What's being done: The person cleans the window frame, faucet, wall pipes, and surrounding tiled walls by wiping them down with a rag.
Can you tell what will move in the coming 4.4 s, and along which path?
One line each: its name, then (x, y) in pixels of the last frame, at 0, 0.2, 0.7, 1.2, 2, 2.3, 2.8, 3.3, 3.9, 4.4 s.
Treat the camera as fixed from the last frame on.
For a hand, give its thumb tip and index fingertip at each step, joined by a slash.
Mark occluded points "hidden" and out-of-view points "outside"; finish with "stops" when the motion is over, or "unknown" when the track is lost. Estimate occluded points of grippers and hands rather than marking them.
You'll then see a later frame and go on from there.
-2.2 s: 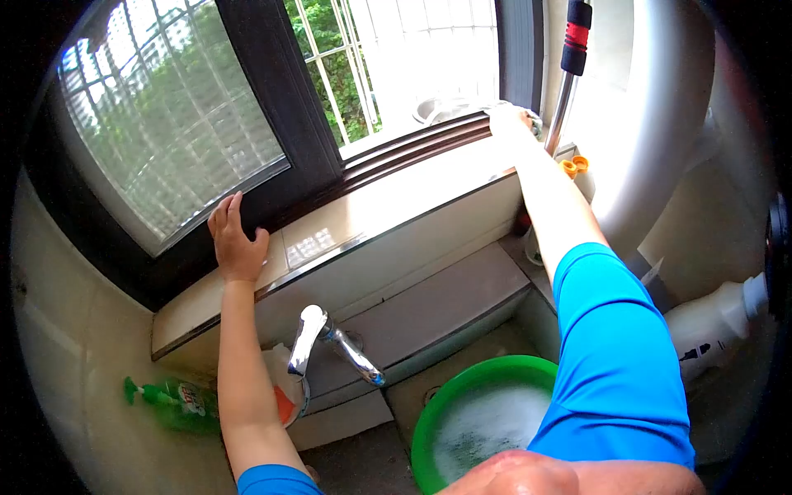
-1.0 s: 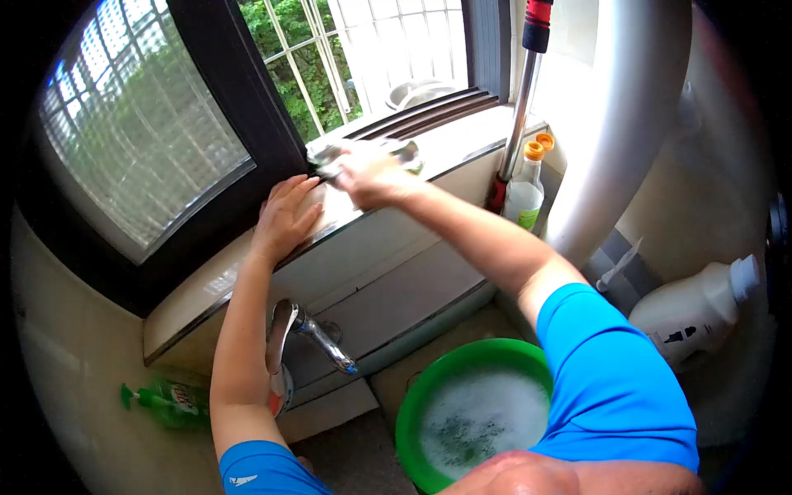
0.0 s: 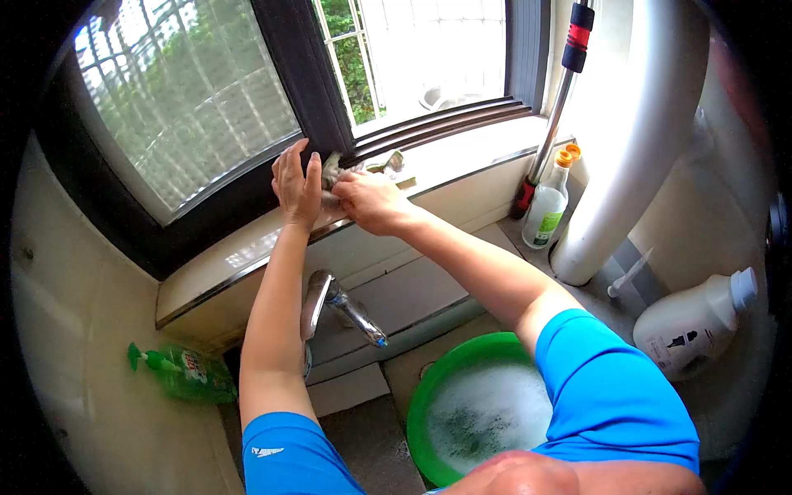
gray-green cleaning rag: (365, 172) (346, 206) (447, 242) (395, 173) (448, 114) (462, 117) (392, 136) (397, 135) (514, 98) (470, 103)
left hand: (316, 156)/(306, 141) (305, 155)/(296, 145) (437, 243)/(433, 210) (394, 179)/(392, 167) (453, 123)/(443, 115) (466, 124)/(463, 119) (403, 149)/(402, 143) (346, 161)/(336, 153) (363, 163)/(355, 155) (368, 164)/(365, 156)
right hand: (345, 203)/(340, 195) (363, 205)/(354, 203) (459, 205)/(425, 216) (541, 387)/(536, 384) (528, 378)/(524, 376) (530, 378)/(527, 376) (528, 340)/(524, 338) (391, 157)/(383, 144) (488, 90)/(504, 87) (469, 108)/(471, 105)

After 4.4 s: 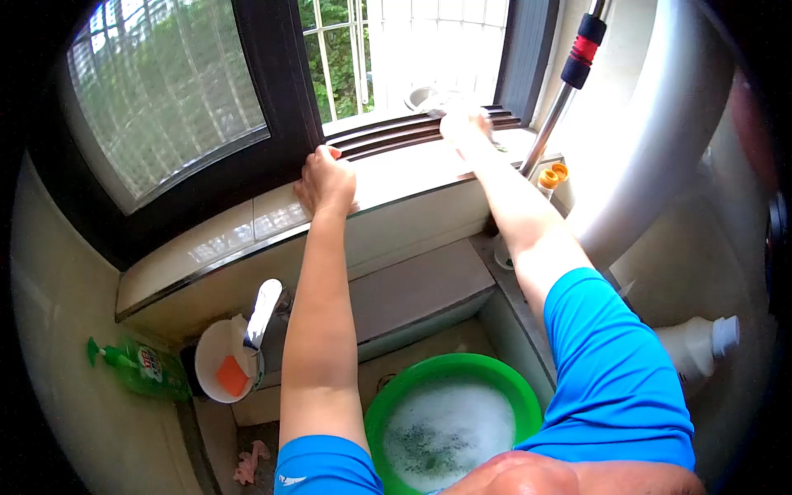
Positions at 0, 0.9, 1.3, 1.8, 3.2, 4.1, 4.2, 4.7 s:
gray-green cleaning rag: (455, 109) (494, 134) (509, 131) (549, 144) (472, 208) (462, 158) (464, 169) (227, 229)
left hand: (334, 166)/(333, 156) (366, 145)/(360, 136) (503, 139)/(499, 130) (540, 149)/(541, 142) (438, 210)/(424, 184) (441, 157)/(438, 154) (437, 160)/(430, 163) (231, 228)/(218, 225)
right hand: (453, 114)/(455, 110) (456, 188)/(461, 165) (488, 412)/(481, 406) (491, 404)/(486, 398) (483, 414)/(479, 411) (486, 413)/(483, 409) (487, 411)/(484, 407) (449, 383)/(449, 379)

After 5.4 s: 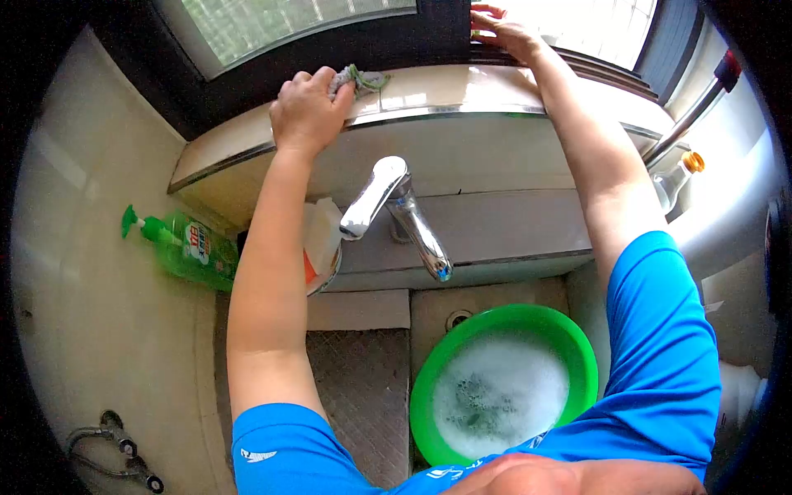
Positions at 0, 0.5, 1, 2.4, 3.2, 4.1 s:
gray-green cleaning rag: (354, 83) (358, 82) (355, 82) (353, 81) (409, 18) (243, 89)
dark-framed outer sliding window pane: hidden (471, 18) (390, 18) (552, 9) outside outside
left hand: (349, 86)/(330, 83) (349, 87)/(330, 82) (347, 86)/(329, 81) (347, 88)/(328, 82) (401, 30)/(403, 8) (238, 95)/(240, 98)
right hand: (470, 13)/(463, 10) (461, 13)/(456, 6) (524, 23)/(522, 20) (632, 56)/(630, 47) (547, 71)/(556, 58) (443, 23)/(430, 0)

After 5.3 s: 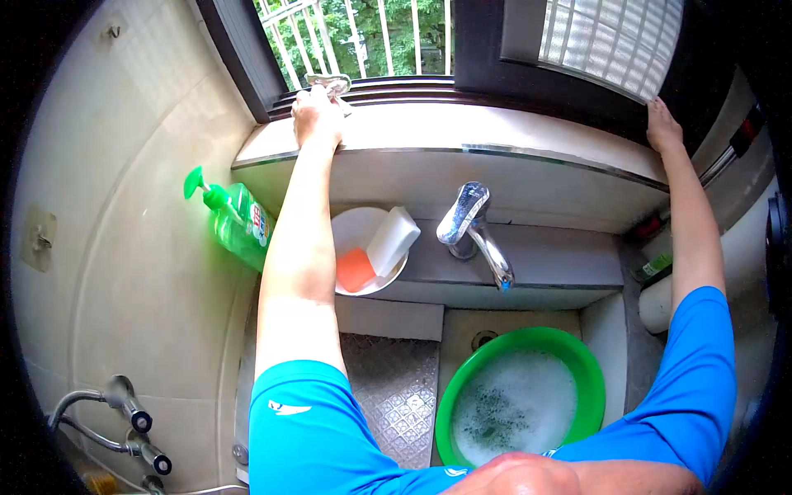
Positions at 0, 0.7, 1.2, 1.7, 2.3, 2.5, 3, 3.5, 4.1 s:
gray-green cleaning rag: (328, 89) (337, 88) (324, 89) (493, 127) (563, 143) (567, 153) (585, 202) (595, 219) (627, 190)
dark-framed inner sliding window pane: (592, 37) (615, 43) (623, 36) (637, 61) stops
left hand: (332, 97)/(321, 94) (338, 101)/(329, 96) (327, 105)/(314, 101) (469, 128)/(472, 121) (550, 159)/(547, 137) (554, 172)/(560, 153) (572, 215)/(581, 191) (580, 229)/(595, 208) (626, 212)/(640, 203)
right hand: (658, 119)/(649, 101) (490, 78)/(474, 58) (508, 90)/(502, 63) (552, 110)/(554, 107) (570, 367)/(569, 362) (568, 397)/(566, 392) (542, 415)/(539, 408) (548, 413)/(545, 407) (547, 413)/(546, 409)

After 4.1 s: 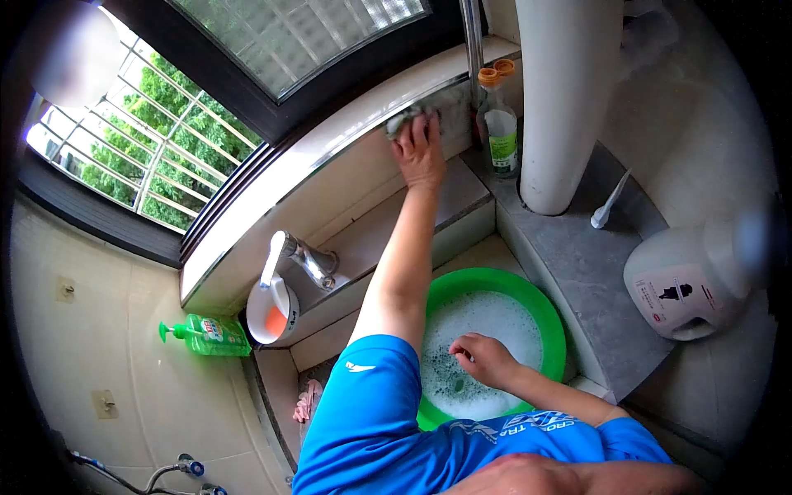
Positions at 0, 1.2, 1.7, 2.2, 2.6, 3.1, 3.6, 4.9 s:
gray-green cleaning rag: (412, 121) (424, 268) (440, 382) (424, 424) (435, 394) (418, 354) (313, 278) (298, 271)
left hand: (429, 138)/(433, 119) (404, 268)/(412, 254) (435, 375)/(439, 359) (411, 441)/(407, 418) (363, 447)/(365, 434) (387, 404)/(393, 395) (377, 400)/(383, 396) (370, 405)/(376, 401)
right hand: (459, 355)/(456, 352) (461, 346)/(459, 338) (435, 391)/(428, 358) (424, 429)/(409, 406) (443, 388)/(434, 372) (423, 353)/(423, 330) (301, 276)/(302, 267) (314, 284)/(303, 274)

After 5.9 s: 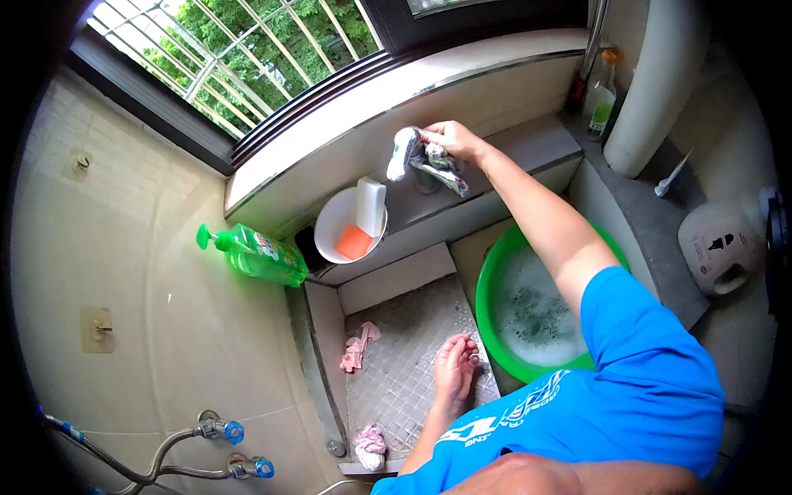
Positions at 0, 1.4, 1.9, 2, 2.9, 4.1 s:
gray-green cleaning rag: (438, 161) (463, 183) (403, 206) (410, 232) (453, 199) (426, 215)
right hand: (417, 134)/(414, 139) (468, 160)/(467, 157) (399, 201)/(404, 182) (398, 213)/(396, 200) (445, 187)/(438, 177) (431, 212)/(414, 203)

